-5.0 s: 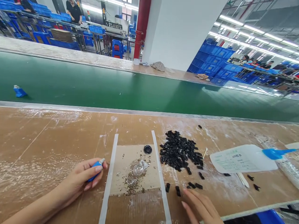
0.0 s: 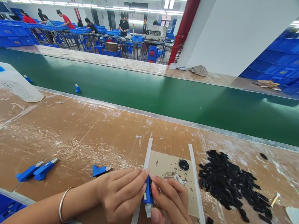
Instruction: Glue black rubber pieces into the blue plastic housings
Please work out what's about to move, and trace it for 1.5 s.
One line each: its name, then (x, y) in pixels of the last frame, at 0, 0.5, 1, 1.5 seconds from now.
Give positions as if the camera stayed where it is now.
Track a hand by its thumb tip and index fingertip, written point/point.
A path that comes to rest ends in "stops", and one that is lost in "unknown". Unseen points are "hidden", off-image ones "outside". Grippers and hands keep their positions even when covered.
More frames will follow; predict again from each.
blue plastic housing: (148, 194) (148, 198) (151, 194) (171, 187)
left hand: (137, 203)/(142, 195) (138, 207)/(141, 198) (137, 202)/(143, 193) (131, 176)/(150, 177)

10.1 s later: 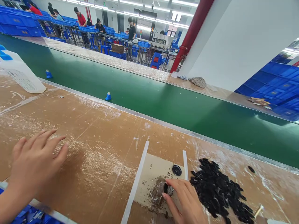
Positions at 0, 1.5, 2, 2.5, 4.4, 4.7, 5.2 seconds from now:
blue plastic housing: (108, 97) (140, 134) (150, 193) (146, 189) (139, 179) (140, 182) (139, 184)
black rubber piece: (166, 188) hidden hidden (148, 198) (148, 194) (150, 194) (150, 191)

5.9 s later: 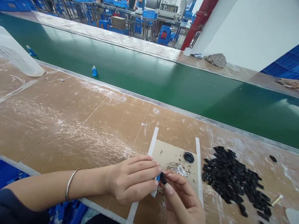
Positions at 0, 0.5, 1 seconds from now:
left hand: (150, 190)/(155, 186) (150, 181)/(161, 180) (155, 185)/(163, 171)
right hand: (168, 186)/(171, 177) (167, 183)/(172, 178) (169, 190)/(173, 186)

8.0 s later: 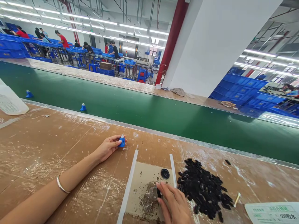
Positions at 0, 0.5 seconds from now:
blue plastic housing: (122, 142) (135, 161)
black rubber piece: (159, 193) (166, 191)
left hand: (122, 141)/(124, 137) (135, 161)/(137, 156)
right hand: (162, 199)/(160, 184) (172, 195)/(172, 181)

